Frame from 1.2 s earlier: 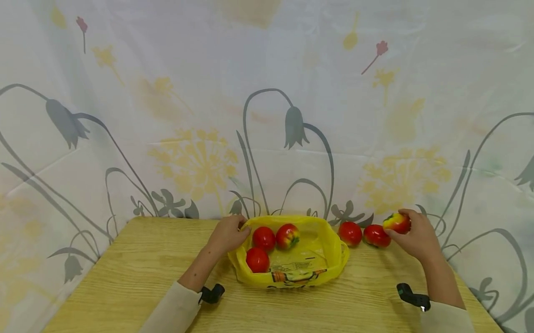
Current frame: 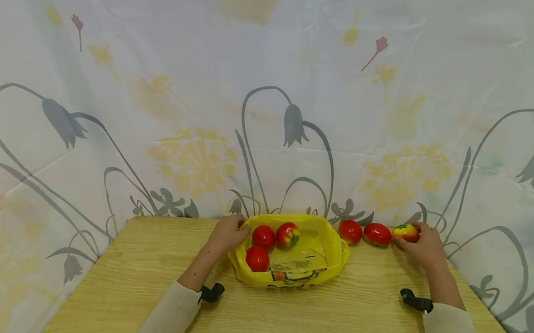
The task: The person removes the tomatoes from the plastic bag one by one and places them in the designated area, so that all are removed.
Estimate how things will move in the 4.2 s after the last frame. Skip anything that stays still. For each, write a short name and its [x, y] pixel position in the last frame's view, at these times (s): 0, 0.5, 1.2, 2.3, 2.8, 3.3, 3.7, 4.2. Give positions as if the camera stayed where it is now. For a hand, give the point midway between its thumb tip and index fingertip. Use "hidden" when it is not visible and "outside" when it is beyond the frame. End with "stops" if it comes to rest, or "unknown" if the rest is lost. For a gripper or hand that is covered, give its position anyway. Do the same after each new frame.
right hand: [406, 230] [408, 231] [409, 230] [397, 215] [381, 208] [363, 205] [348, 207] [328, 213]

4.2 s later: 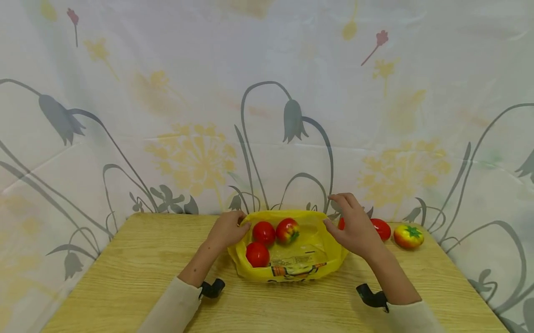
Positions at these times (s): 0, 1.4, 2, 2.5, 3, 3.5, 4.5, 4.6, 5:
red tomato with yellow top: [287, 231] [287, 231] [286, 232] [292, 234] [296, 238] [297, 241] [305, 232] [306, 232] [311, 228]
right hand: [328, 209] [294, 228] [290, 234] [291, 236] [293, 241] [295, 241] [302, 232] [303, 231] [307, 227]

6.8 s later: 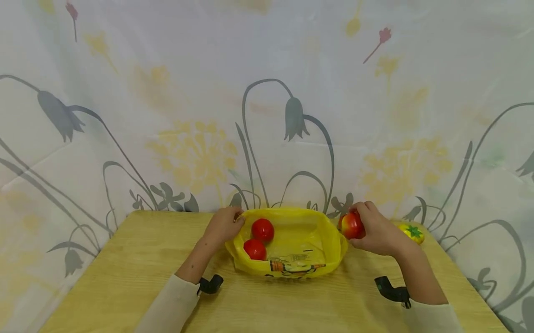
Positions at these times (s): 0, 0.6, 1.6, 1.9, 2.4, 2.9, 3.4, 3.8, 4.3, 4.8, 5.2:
red tomato with yellow top: [352, 226] [357, 237] [356, 247] [354, 247] [355, 248] stops
right hand: [350, 227] [355, 238] [356, 246] [356, 248] [355, 247] [356, 246] [358, 244] [350, 232] [333, 227] [313, 229] [300, 232]

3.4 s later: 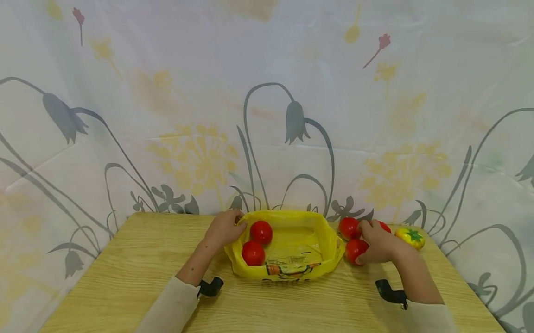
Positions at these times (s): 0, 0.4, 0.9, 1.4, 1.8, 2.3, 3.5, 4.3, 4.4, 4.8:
right hand: [358, 248] [350, 235] [333, 229] [314, 231] [300, 234] [287, 239] [257, 248] [251, 254] stops

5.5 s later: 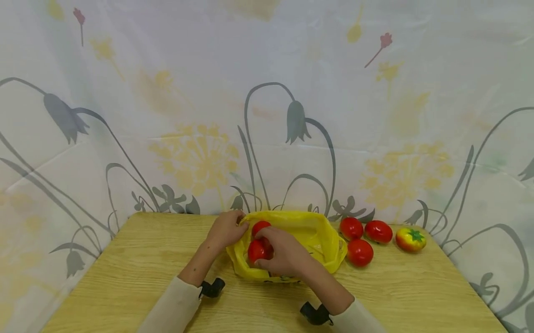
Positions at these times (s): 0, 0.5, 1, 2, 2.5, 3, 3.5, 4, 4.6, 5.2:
red tomato: [259, 252] [263, 247] [269, 245] [286, 243] [302, 245] [318, 245] [334, 244] [350, 244] [369, 244] [380, 242]
right hand: [258, 252] [262, 246] [269, 243] [286, 242] [302, 243] [318, 243] [334, 242] [350, 241] [369, 240] [380, 237]

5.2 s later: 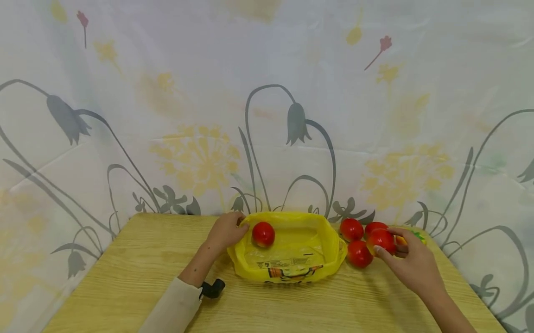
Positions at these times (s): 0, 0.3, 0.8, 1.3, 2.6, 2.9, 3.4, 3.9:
red tomato: [380, 243] [386, 244] [388, 248] [386, 251] stops
right hand: [380, 238] [384, 240] [387, 244] [385, 247] [385, 250] [385, 250] [385, 249] [384, 245]

